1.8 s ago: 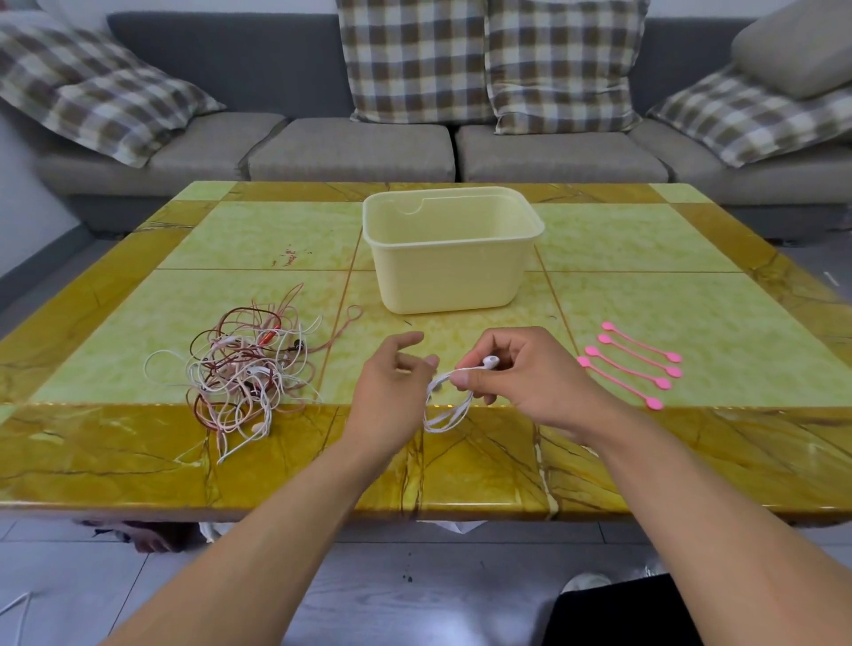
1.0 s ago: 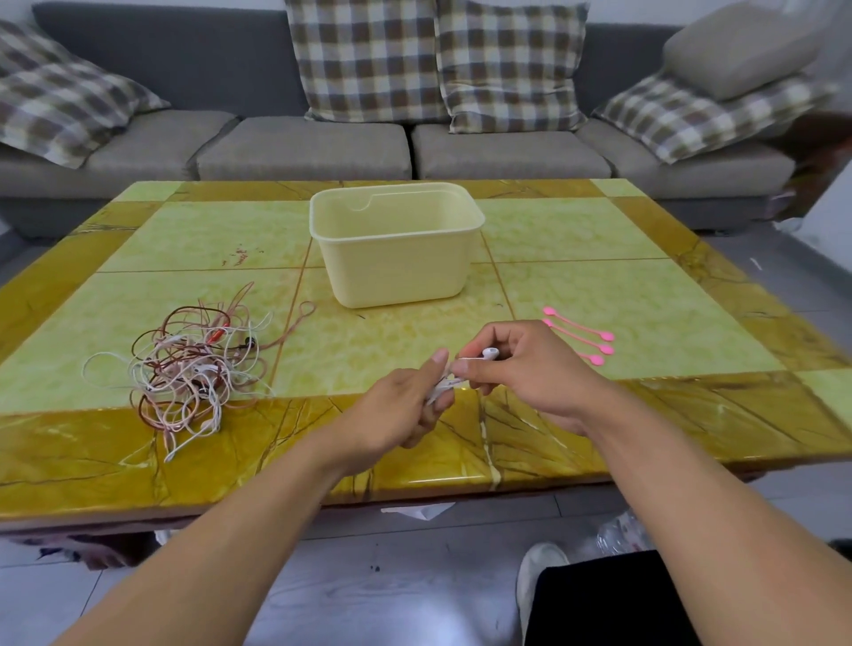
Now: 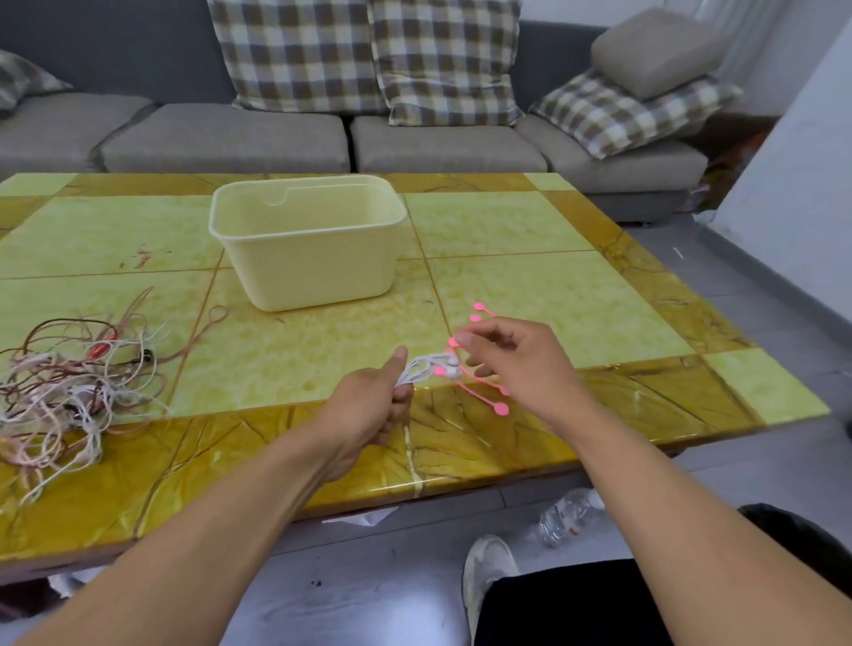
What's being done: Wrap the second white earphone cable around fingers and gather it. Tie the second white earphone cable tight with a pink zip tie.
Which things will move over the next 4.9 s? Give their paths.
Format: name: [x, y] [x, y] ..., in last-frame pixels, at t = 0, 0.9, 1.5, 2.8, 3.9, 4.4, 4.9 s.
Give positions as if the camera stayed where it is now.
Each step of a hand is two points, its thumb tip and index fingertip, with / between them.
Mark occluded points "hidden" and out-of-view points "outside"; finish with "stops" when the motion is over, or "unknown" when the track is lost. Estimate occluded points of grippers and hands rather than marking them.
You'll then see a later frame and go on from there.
coiled white earphone cable: [426, 368] [406, 396] [348, 382] [322, 336] [380, 390] [361, 393] [348, 396]
pink cable tie: [471, 392] [423, 283] [321, 364] [313, 352] [332, 373] [349, 370] [334, 361]
left hand: [403, 344]/[393, 394] [388, 371]/[379, 418] [336, 368]/[345, 407] [311, 333]/[348, 343] [363, 381]/[355, 418] [362, 378]/[373, 388] [347, 358]/[353, 370]
right hand: [460, 339]/[458, 337] [452, 313]/[430, 317] [338, 351]/[344, 357] [348, 350]/[340, 358] [387, 386]/[380, 383] [367, 366]/[365, 361] [344, 357]/[345, 347]

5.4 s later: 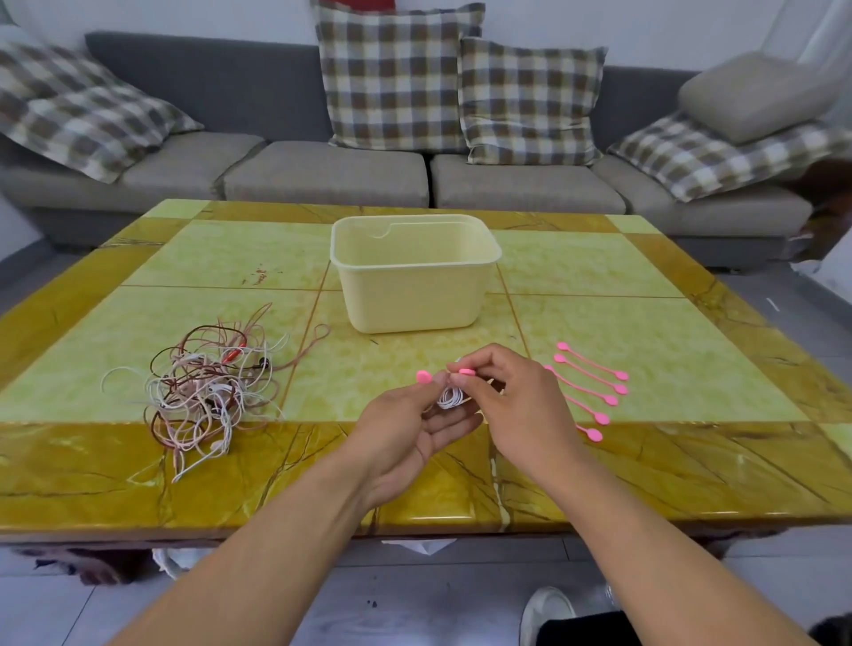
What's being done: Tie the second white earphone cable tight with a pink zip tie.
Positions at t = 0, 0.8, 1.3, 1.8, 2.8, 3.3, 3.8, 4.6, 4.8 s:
coiled white earphone cable: [451, 396] [440, 353] [440, 357] [441, 361] [444, 355] [431, 385] [423, 400] [437, 408] [444, 406]
pink cable tie: [445, 376] [419, 360] [415, 357] [419, 360] [417, 356] [438, 370] [437, 383] [438, 383] [444, 377]
left hand: [445, 379]/[468, 385] [436, 363]/[421, 354] [434, 357]/[430, 356] [436, 362]/[431, 356] [435, 361]/[437, 356] [430, 374]/[450, 381] [435, 374]/[456, 380] [436, 397]/[452, 394] [440, 392]/[454, 393]
right hand: [455, 375]/[453, 375] [438, 383]/[429, 371] [433, 380]/[422, 369] [433, 381]/[421, 370] [435, 376]/[418, 351] [448, 384]/[412, 379] [438, 401]/[419, 384] [443, 388]/[446, 386] [444, 376]/[443, 368]

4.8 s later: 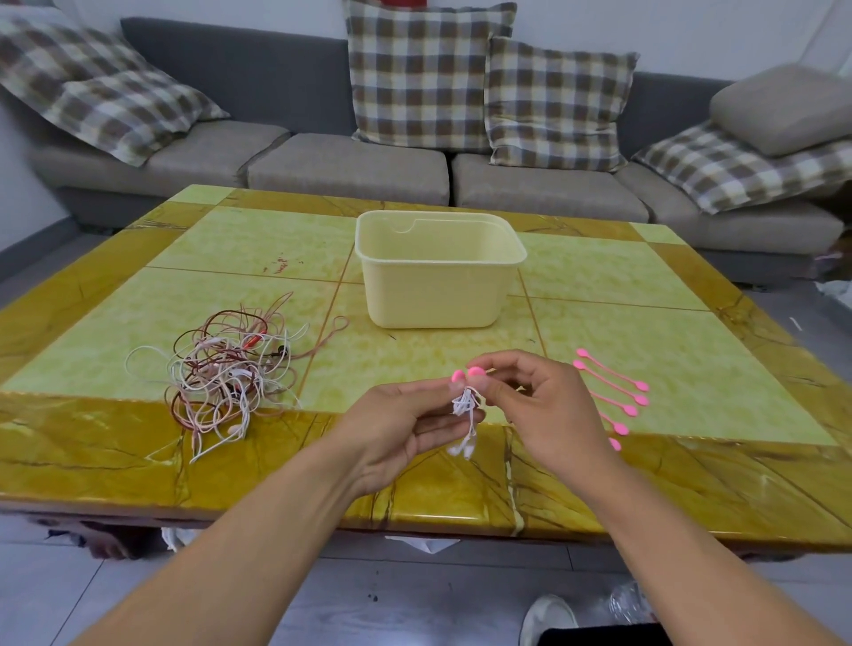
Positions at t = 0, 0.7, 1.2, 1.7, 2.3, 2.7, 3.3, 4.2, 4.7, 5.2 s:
coiled white earphone cable: [466, 405] [468, 413] [462, 415] [468, 416] [465, 404] [461, 395] [470, 384] [489, 407] [478, 434] [468, 414]
pink cable tie: [467, 376] [473, 381] [470, 388] [475, 389] [473, 387] [469, 386] [479, 394] [495, 404] [490, 424] [490, 411]
left hand: [463, 391]/[475, 392] [461, 382]/[481, 385] [465, 392]/[487, 398] [469, 409]/[473, 379] [473, 406]/[459, 362] [469, 397]/[427, 341] [468, 394]/[450, 337] [484, 406]/[478, 408] [483, 418]/[471, 423] [487, 404]/[458, 407]
right hand: [468, 375]/[467, 366] [475, 390]/[475, 377] [472, 396]/[471, 374] [473, 393]/[472, 387] [474, 386]/[469, 388] [465, 387]/[467, 385] [489, 361]/[501, 323] [492, 378]/[493, 379] [484, 410]/[494, 399] [484, 398]/[503, 386]

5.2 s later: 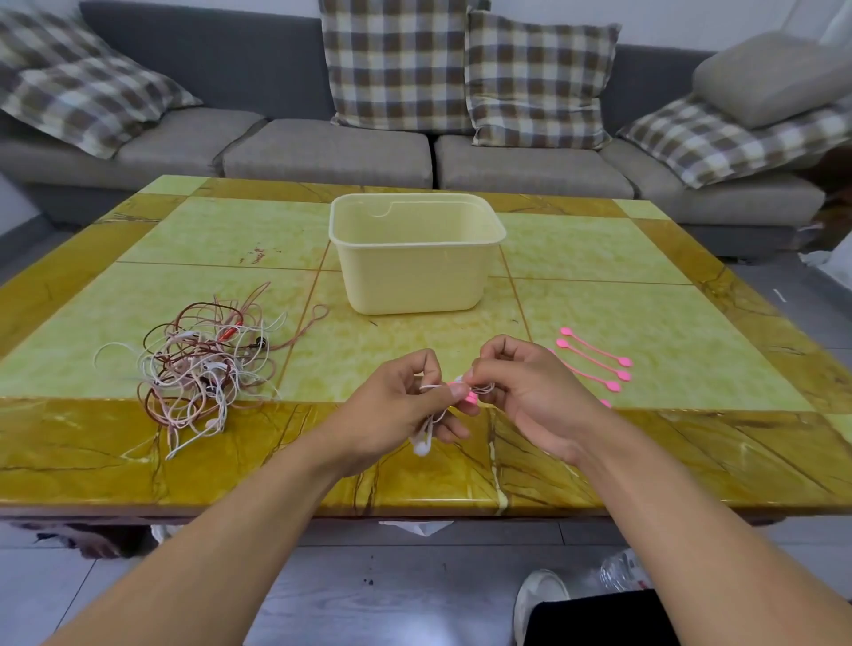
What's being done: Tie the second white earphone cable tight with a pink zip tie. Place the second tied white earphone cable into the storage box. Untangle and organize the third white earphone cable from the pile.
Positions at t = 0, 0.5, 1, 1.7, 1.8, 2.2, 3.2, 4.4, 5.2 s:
coiled white earphone cable: [446, 397] [448, 382] [450, 375] [487, 331] [495, 316] [499, 305] [391, 343] hidden hidden
pink cable tie: [469, 393] [457, 386] [456, 376] [485, 320] [490, 307] [482, 309] [379, 344] hidden hidden
cream plastic storage box: [415, 253] [415, 253] [415, 253] [415, 253] [415, 253] [419, 245] [421, 301] [400, 268] [400, 268]
tangled pile of earphone cables: [204, 368] [204, 368] [204, 368] [204, 368] [204, 368] [204, 368] [204, 368] [222, 357] [255, 367]
left hand: [465, 386]/[435, 390] [453, 384]/[466, 379] [446, 377]/[453, 373] [441, 350]/[440, 335] [432, 304]/[426, 304] [394, 246]/[414, 270] [364, 364]/[382, 377] [192, 334]/[192, 306] [262, 363]/[256, 328]
right hand: [463, 380]/[481, 367] [470, 365]/[470, 352] [466, 359]/[475, 344] [467, 326]/[470, 326] [475, 315]/[475, 314] [481, 307]/[474, 306] [433, 345]/[425, 340] [320, 334]/[309, 317] [459, 300]/[435, 335]

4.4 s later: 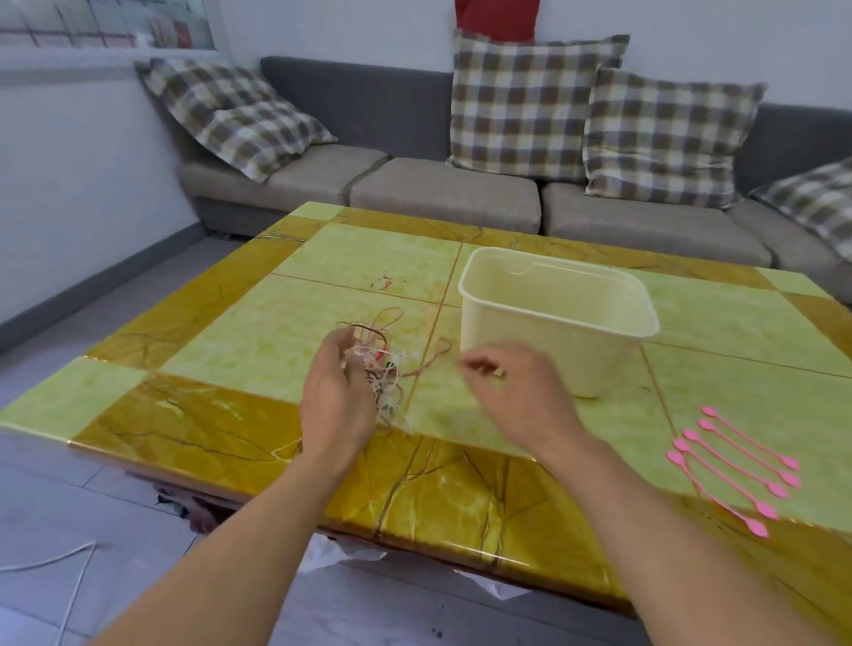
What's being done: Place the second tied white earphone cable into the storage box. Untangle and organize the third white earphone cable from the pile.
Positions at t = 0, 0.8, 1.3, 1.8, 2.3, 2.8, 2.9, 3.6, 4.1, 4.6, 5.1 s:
tangled pile of earphone cables: [362, 377] [383, 390] [400, 399] [401, 396] [420, 399] [434, 411] [438, 412] [429, 405] stops
loose white earphone cable: hidden [534, 372] [594, 424] [534, 412] [572, 428] [541, 455] [542, 452] [555, 437] [551, 462] [551, 457] [553, 470]
left hand: [351, 353]/[352, 327] [396, 389]/[394, 354] [413, 407]/[416, 372] [403, 418]/[420, 356] [411, 398]/[420, 365] [446, 426]/[452, 380] [448, 427]/[462, 378] [438, 388]/[435, 385] [486, 431]/[482, 395] [466, 389]/[462, 392] [461, 393]/[465, 419]
right hand: [464, 373]/[455, 354] [617, 364]/[587, 396] [683, 352]/[706, 390] [550, 418]/[545, 424] [583, 369]/[595, 383] [508, 426]/[511, 437] [510, 416]/[513, 427] [579, 376]/[570, 387] [547, 392]/[541, 405] [546, 414]/[549, 427] [538, 423]/[542, 441]

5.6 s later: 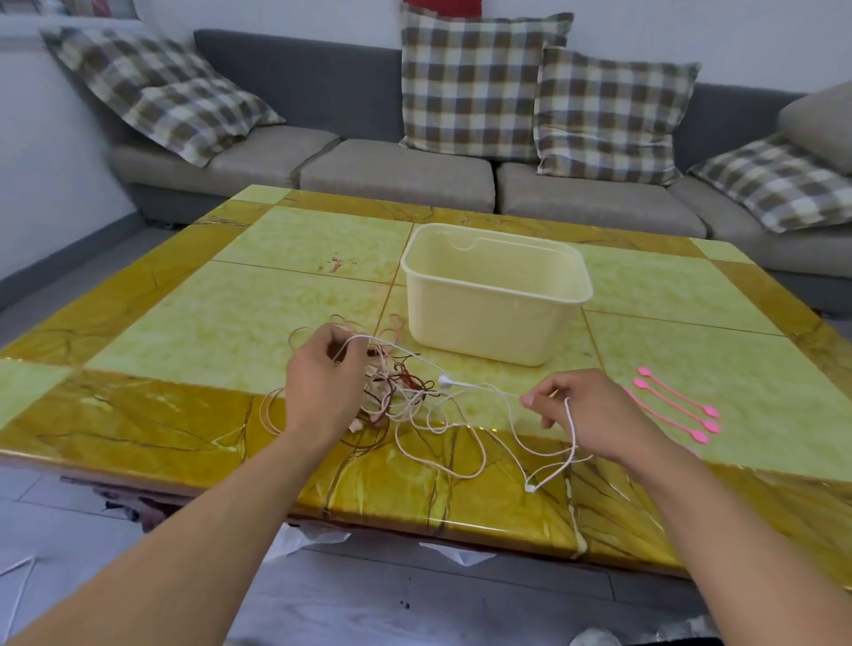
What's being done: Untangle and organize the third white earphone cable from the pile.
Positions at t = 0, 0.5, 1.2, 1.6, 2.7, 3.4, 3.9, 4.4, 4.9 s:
tangled pile of earphone cables: [367, 386] [363, 384] [362, 380] [359, 380] [365, 383] [360, 380] [373, 398] stops
loose white earphone cable: [513, 420] [483, 415] [468, 442] [487, 450] [486, 403] [423, 407] [415, 392] [405, 395] [406, 397]
left hand: [360, 336]/[359, 353] [398, 396]/[410, 403] [389, 355]/[412, 386] [367, 347]/[388, 381] [366, 395]/[368, 363] [344, 375]/[355, 354] [384, 356]/[383, 369] [378, 346]/[378, 358] [400, 375]/[398, 383]
right hand: [520, 396]/[527, 408] [471, 352]/[470, 362] [433, 403]/[444, 419] [468, 411]/[482, 373] [526, 311]/[508, 330] [420, 403]/[429, 412] [429, 389]/[426, 396] [417, 395]/[413, 402] [415, 384]/[409, 389]

